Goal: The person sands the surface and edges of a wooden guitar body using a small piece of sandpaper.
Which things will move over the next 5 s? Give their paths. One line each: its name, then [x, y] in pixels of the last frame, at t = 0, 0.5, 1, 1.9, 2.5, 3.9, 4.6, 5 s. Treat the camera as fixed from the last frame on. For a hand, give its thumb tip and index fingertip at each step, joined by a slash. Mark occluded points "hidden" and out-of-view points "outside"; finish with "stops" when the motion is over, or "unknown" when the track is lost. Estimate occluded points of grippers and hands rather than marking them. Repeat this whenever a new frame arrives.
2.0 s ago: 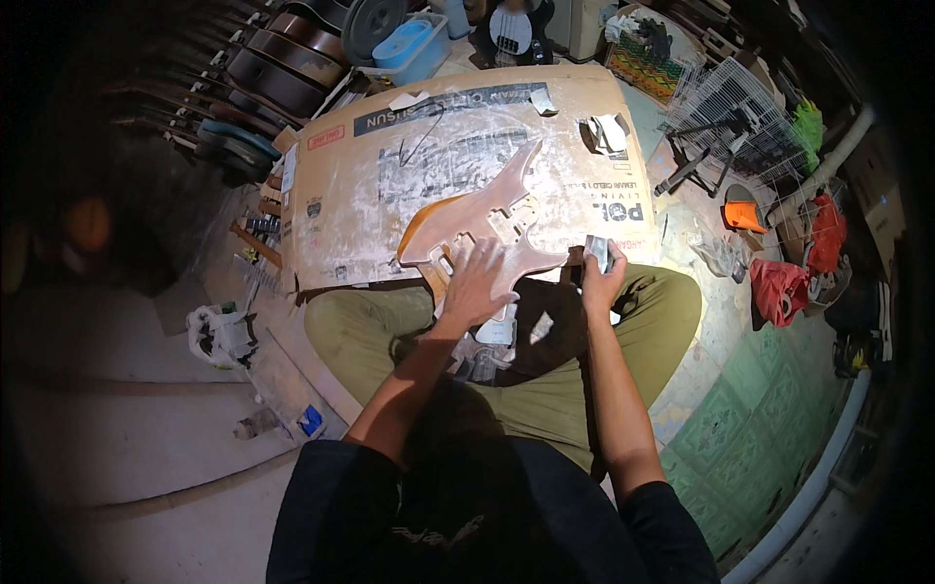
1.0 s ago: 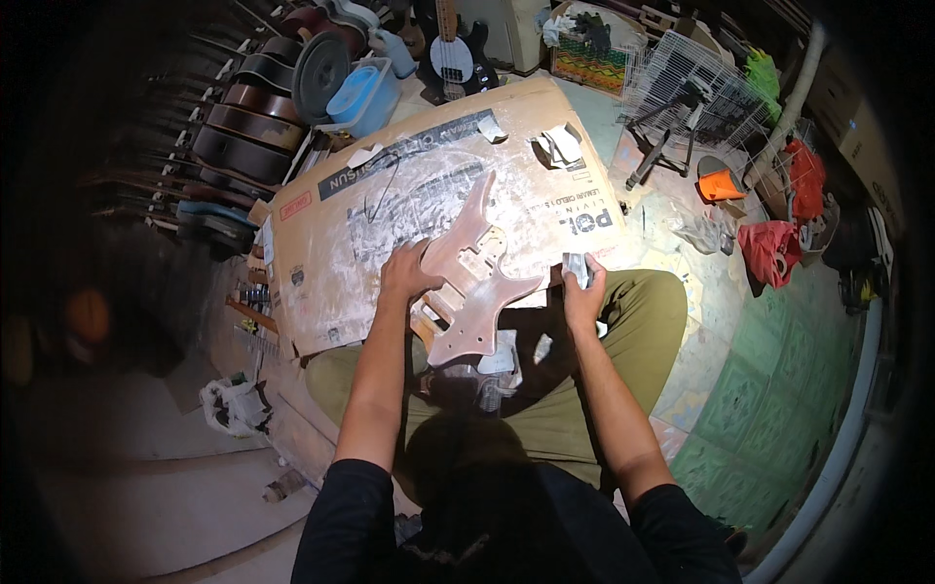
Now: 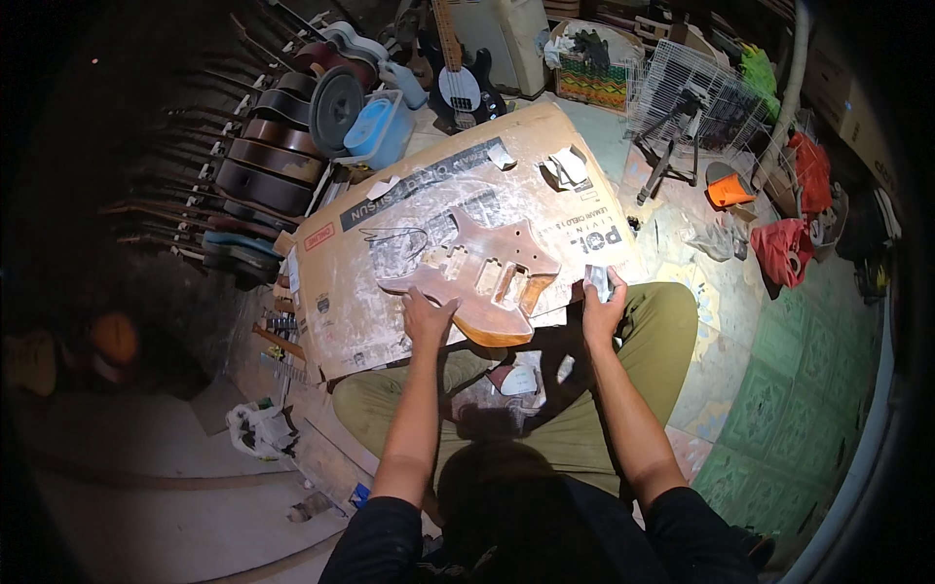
wooden guitar body: [479, 274] [479, 276] [476, 252] [466, 257] [464, 257] [472, 268] stops
left hand: [459, 304]/[411, 288] [436, 309]/[416, 273] [460, 310]/[427, 297] [466, 335]/[437, 318] [476, 316]/[441, 312] [471, 330]/[468, 330] [472, 325]/[463, 329] [472, 316]/[462, 319]

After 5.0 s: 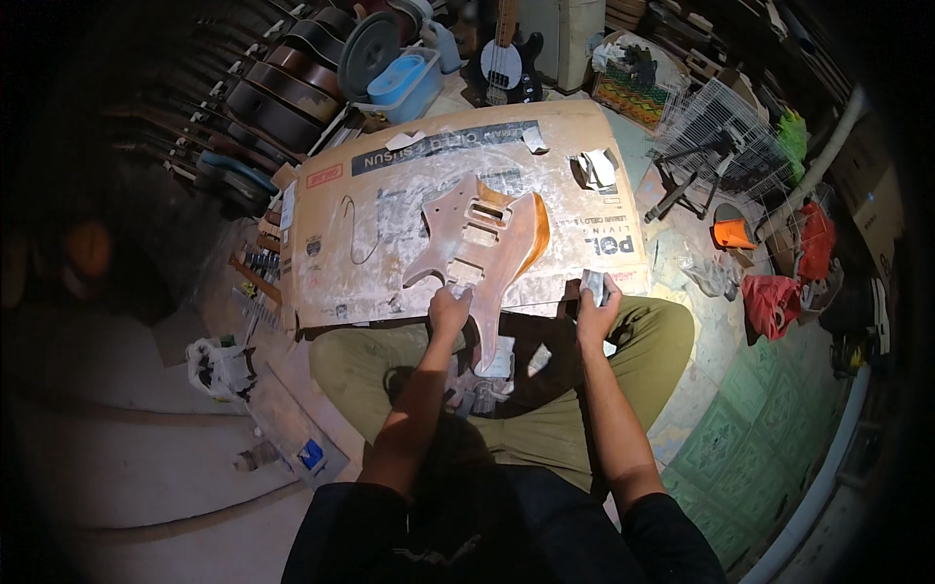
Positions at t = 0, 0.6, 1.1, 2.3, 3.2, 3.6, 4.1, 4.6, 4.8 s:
folded gray sandpaper pad: [593, 286] [595, 286] [597, 287] [595, 288] [594, 288] [594, 289] [590, 287] [539, 267] [535, 266]
left hand: [470, 291]/[458, 291] [467, 306]/[459, 304] [505, 319]/[486, 288] [501, 305]/[487, 278] [501, 305]/[485, 277] [501, 305]/[486, 278] [501, 308]/[475, 278] [503, 237]/[485, 219] [504, 243]/[487, 223]
right hand: [584, 286]/[603, 276] [587, 286]/[606, 277] [587, 287]/[606, 277] [587, 288]/[605, 277] [586, 289]/[604, 277] [586, 286]/[604, 278] [583, 287]/[601, 278] [539, 274]/[548, 250] [534, 272]/[539, 249]

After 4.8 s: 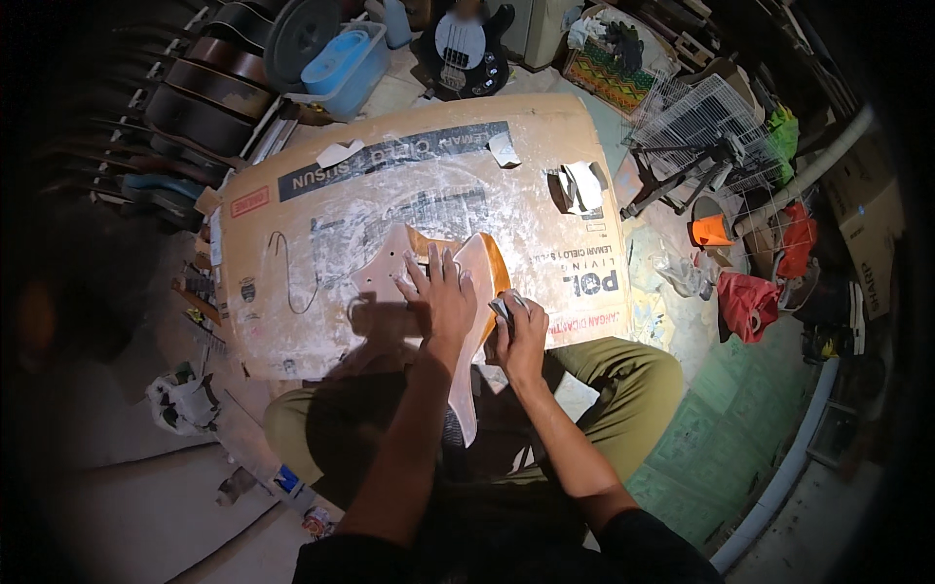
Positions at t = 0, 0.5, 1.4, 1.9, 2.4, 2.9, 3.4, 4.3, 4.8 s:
folded gray sandpaper pad: [503, 308] [491, 245] [503, 293] [498, 248] [505, 273] [506, 299] [505, 241] [503, 259] [492, 238]
right hand: [502, 314]/[508, 288] [497, 255]/[499, 230] [504, 302]/[505, 276] [500, 257]/[503, 233] [505, 283]/[507, 260] [508, 309]/[511, 284] [505, 251]/[511, 228] [505, 269]/[507, 246] [496, 248]/[495, 225]

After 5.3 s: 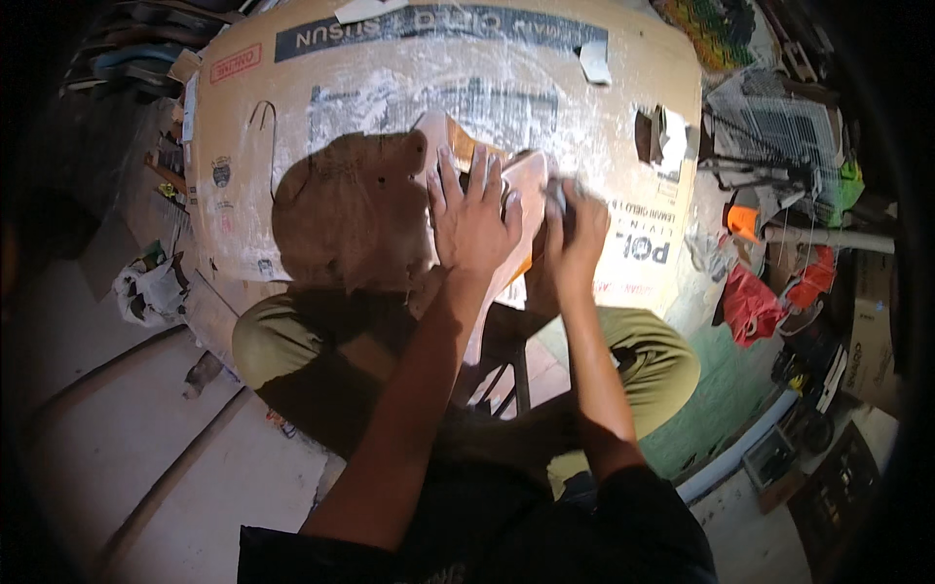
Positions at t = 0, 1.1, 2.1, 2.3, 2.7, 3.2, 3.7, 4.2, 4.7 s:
folded gray sandpaper pad: [557, 194] [553, 183] [553, 174] [552, 162] [550, 200] [552, 160] [547, 167] [554, 174] [557, 162]
right hand: [556, 208]/[565, 182] [554, 181]/[564, 152] [554, 190]/[563, 161] [550, 181]/[558, 152] [547, 206]/[557, 177] [550, 169]/[561, 143] [550, 186]/[559, 156] stops

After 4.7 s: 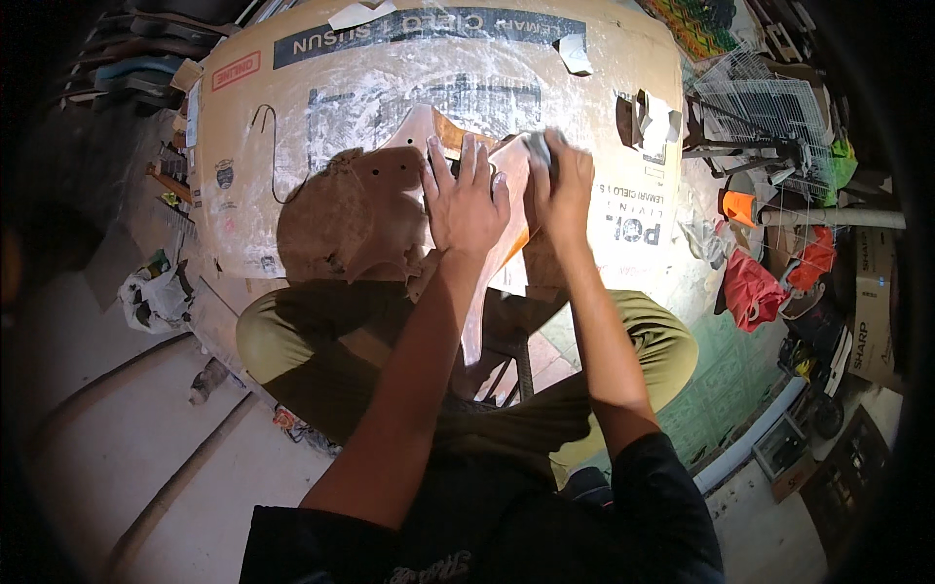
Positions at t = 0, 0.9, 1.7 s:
folded gray sandpaper pad: [539, 149] [543, 203] [553, 169]
right hand: [538, 172]/[545, 142] [542, 209]/[552, 182] [551, 189]/[559, 162]

